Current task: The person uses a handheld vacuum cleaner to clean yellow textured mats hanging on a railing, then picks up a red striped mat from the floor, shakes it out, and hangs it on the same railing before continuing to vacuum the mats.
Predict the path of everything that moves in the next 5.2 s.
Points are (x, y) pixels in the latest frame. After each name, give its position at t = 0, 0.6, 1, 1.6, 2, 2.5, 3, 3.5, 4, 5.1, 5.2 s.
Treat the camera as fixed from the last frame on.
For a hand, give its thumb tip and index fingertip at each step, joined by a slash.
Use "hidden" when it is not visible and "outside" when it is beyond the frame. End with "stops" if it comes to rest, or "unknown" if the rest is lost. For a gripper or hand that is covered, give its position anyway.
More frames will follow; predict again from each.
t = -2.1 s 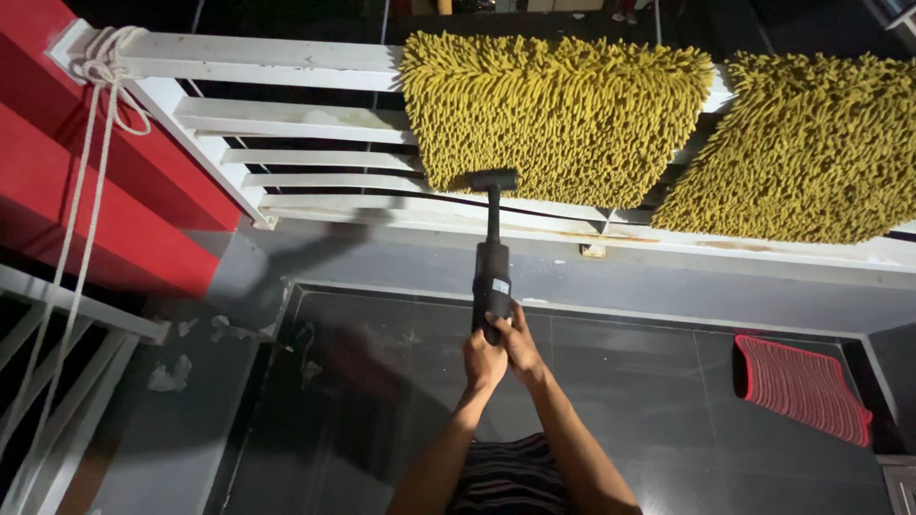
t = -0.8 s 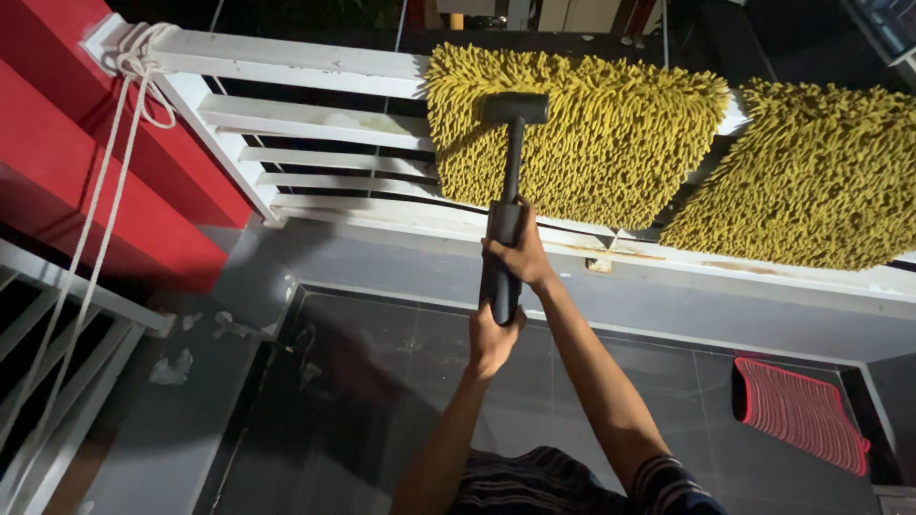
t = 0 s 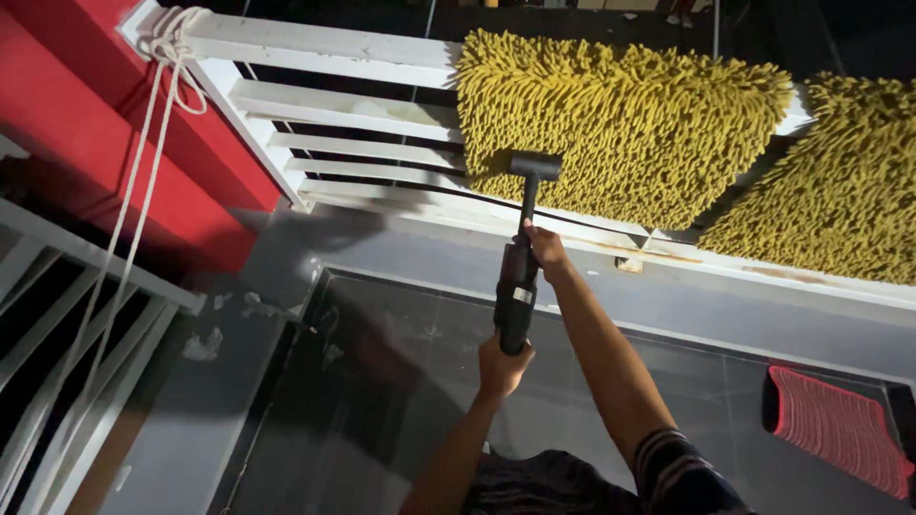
black handheld vacuum cleaner: (520, 263) (513, 275) (511, 277) (506, 254) (524, 212) (525, 192) (514, 229) (504, 259) (492, 263) (500, 171) (498, 175)
left hand: (530, 345)/(518, 338) (520, 346)/(512, 346) (518, 345)/(511, 346) (519, 331)/(506, 334) (535, 314)/(519, 311) (540, 284)/(525, 282) (530, 313)/(510, 302) (518, 330)/(506, 330) (508, 329)/(496, 328) (521, 263)/(506, 263) (519, 266)/(506, 267)
right hand: (526, 221)/(517, 236) (495, 283)/(510, 279) (493, 298)/(495, 300) (487, 279)/(506, 265) (499, 251)/(533, 221) (500, 243)/(538, 199) (490, 272)/(523, 238) (485, 292)/(507, 267) (476, 290)/(497, 274) (475, 217)/(514, 174) (474, 220)/(508, 184)

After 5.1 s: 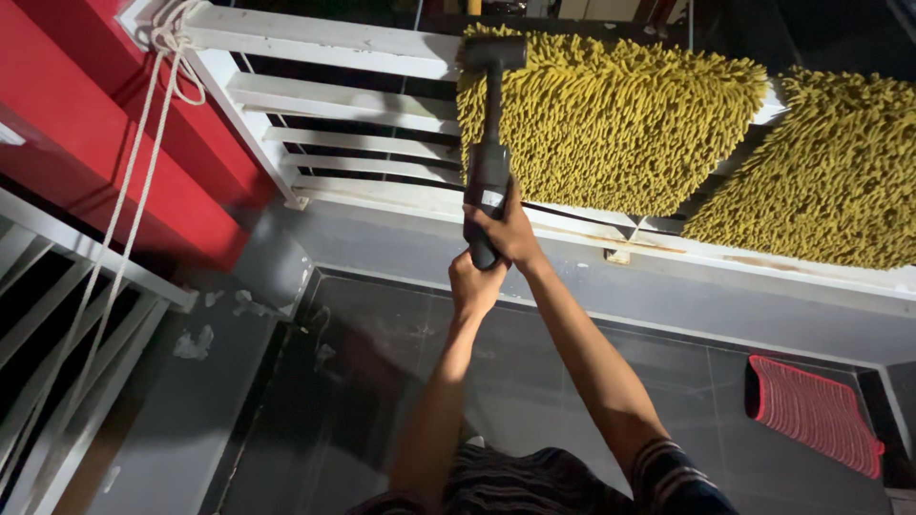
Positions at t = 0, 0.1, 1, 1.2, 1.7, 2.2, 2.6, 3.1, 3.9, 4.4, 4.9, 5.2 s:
black handheld vacuum cleaner: (490, 164) (488, 169) (476, 230) (477, 245) (472, 253) (465, 236) (464, 194) (466, 184) (466, 219) (464, 241) (465, 260) (464, 266)
left hand: (510, 253)/(495, 253) (508, 257)/(496, 258) (503, 305)/(489, 306) (501, 312)/(486, 316) (489, 317)/(481, 326) (482, 309)/(471, 316) (480, 287)/(464, 282) (483, 272)/(468, 268) (479, 298)/(470, 301) (476, 314)/(469, 316) (477, 317)/(474, 322) (474, 321)/(466, 325)
right hand: (466, 209)/(503, 169) (465, 212)/(497, 179) (462, 268)/(502, 230) (463, 280)/(489, 253) (456, 283)/(483, 260) (446, 268)/(482, 243) (440, 239)/(481, 203) (442, 237)/(487, 189) (447, 287)/(478, 247) (452, 301)/(472, 281) (454, 311)/(461, 300) (451, 312)/(455, 309)

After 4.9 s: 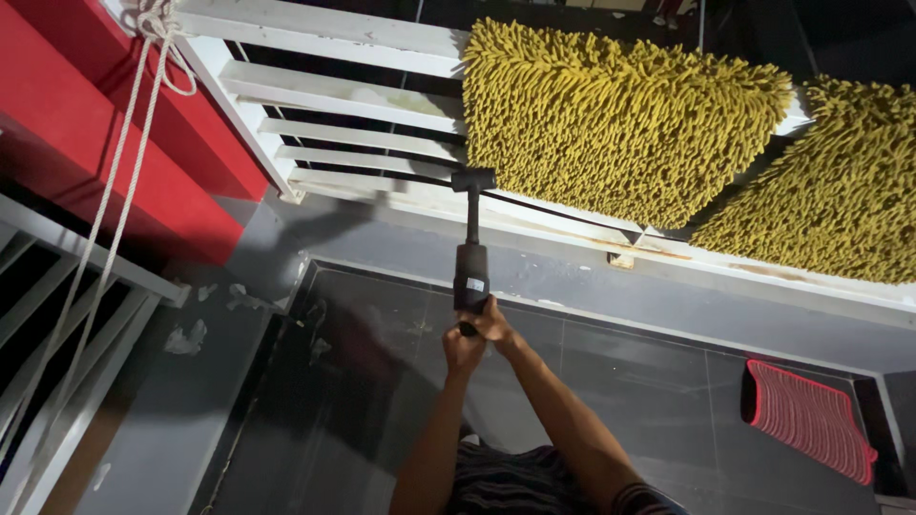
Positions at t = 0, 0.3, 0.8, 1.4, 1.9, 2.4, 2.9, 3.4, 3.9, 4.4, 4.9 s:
black handheld vacuum cleaner: (471, 260) (470, 266) (465, 244) (463, 227) (467, 188) (465, 204) (467, 238) (462, 254) (463, 269) (470, 258) (467, 242)
left hand: (483, 320)/(479, 324) (479, 322)/(470, 327) (470, 316)/(460, 317) (465, 308)/(456, 305) (474, 289)/(463, 283) (480, 293)/(470, 286) (475, 320)/(468, 314) (469, 328)/(462, 327) (471, 330)/(463, 333) (475, 323)/(465, 323) (477, 322)/(464, 313)
right hand: (459, 313)/(466, 301) (455, 313)/(459, 310) (445, 296)/(465, 282) (439, 285)/(457, 270) (442, 274)/(472, 236) (447, 280)/(481, 245) (453, 304)/(481, 273) (448, 315)/(471, 292) (447, 315)/(453, 312) (451, 304)/(461, 292) (450, 301)/(466, 284)

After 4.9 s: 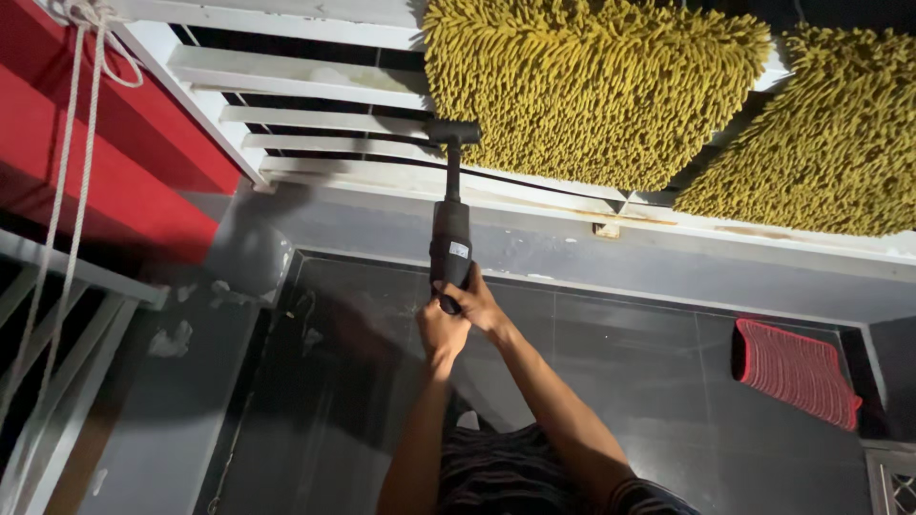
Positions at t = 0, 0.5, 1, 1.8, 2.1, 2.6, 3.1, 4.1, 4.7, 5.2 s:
black handheld vacuum cleaner: (451, 222) (462, 232) (468, 238) (461, 248) (457, 237) (459, 224) (477, 239) (481, 248) (481, 228) (494, 244)
left hand: (468, 302)/(454, 294) (481, 306)/(467, 298) (483, 310)/(473, 307) (474, 314)/(463, 312) (471, 307)/(461, 305) (480, 304)/(466, 294) (490, 313)/(477, 306) (488, 315)/(478, 312) (497, 307)/(482, 302) (500, 315)/(491, 310)
right hand: (438, 284)/(454, 264) (452, 293)/(471, 268) (456, 293)/(472, 277) (451, 295)/(454, 286) (448, 287)/(455, 274) (450, 289)/(462, 261) (465, 295)/(477, 281) (467, 295)/(470, 285) (470, 290)/(480, 265) (482, 296)/(488, 283)

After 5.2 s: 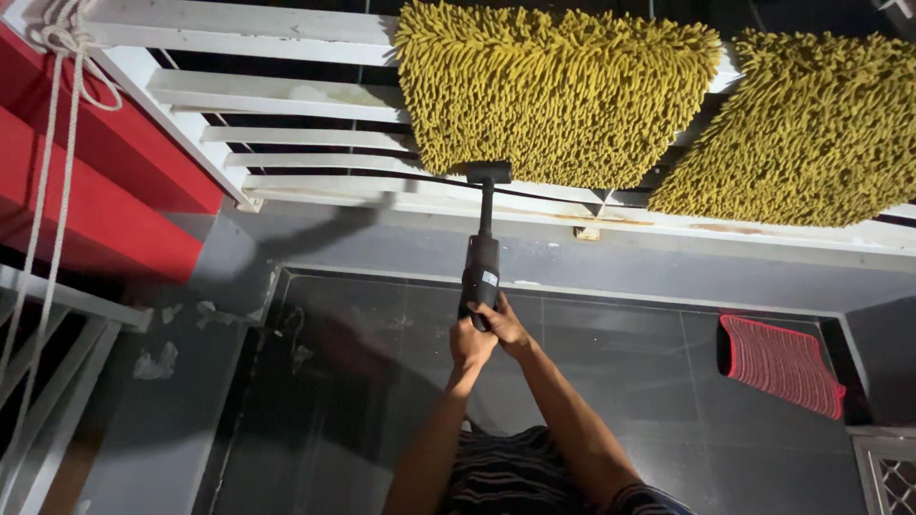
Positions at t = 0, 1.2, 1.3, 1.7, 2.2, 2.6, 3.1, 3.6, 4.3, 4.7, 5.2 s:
black handheld vacuum cleaner: (482, 253) (487, 240) (490, 237) (498, 253) (499, 259) (502, 264) (510, 256) (516, 245) (518, 263) (519, 268) (528, 262)
left hand: (491, 323)/(482, 319) (501, 320)/(487, 313) (502, 320)/(488, 310) (505, 324)/(494, 320) (507, 325)/(496, 320) (508, 329)/(500, 327) (523, 327)/(512, 321) (527, 325)/(517, 318) (526, 333)/(517, 329) (526, 332)/(516, 328) (541, 331)/(529, 327)
right hand: (473, 305)/(478, 292) (475, 302)/(486, 277) (476, 301)/(490, 275) (485, 305)/(491, 291) (488, 309)/(493, 296) (491, 308)/(494, 302) (498, 308)/(505, 290) (505, 306)/(527, 278) (509, 312)/(513, 297) (509, 312)/(512, 301) (518, 309)/(522, 295)

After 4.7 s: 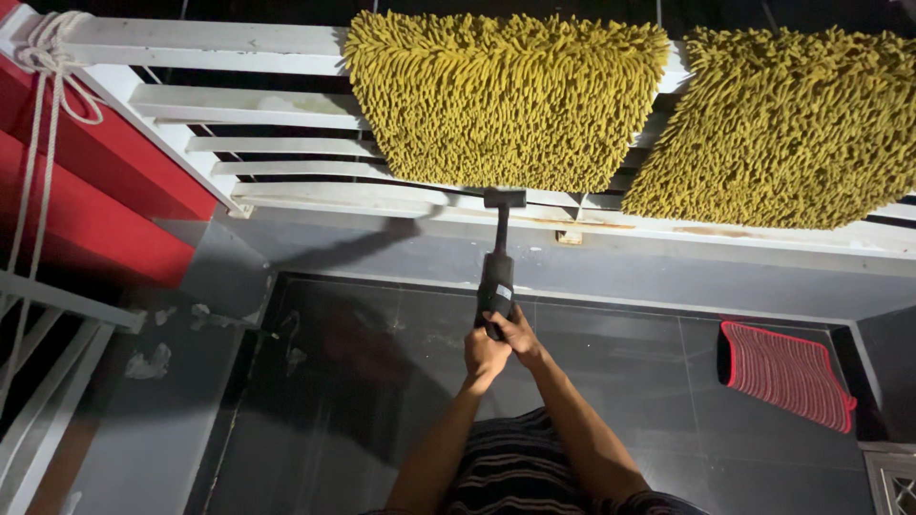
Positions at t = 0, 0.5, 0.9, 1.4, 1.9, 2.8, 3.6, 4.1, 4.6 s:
black handheld vacuum cleaner: (498, 270) (506, 264) (515, 250) (517, 263) (519, 277) (528, 256) (532, 279) (535, 265) (535, 268)
left hand: (505, 334)/(496, 331) (518, 333)/(507, 329) (529, 327)/(513, 319) (526, 333)/(517, 329) (524, 333)/(518, 335) (539, 332)/(525, 327) (539, 340)/(525, 336) stops
right hand: (488, 314)/(494, 303) (496, 311)/(502, 298) (503, 307)/(519, 281) (508, 311)/(514, 297) (508, 312)/(510, 306) (514, 311)/(530, 285) (518, 318)/(524, 309) (522, 318)/(536, 296) (523, 316)/(530, 300)

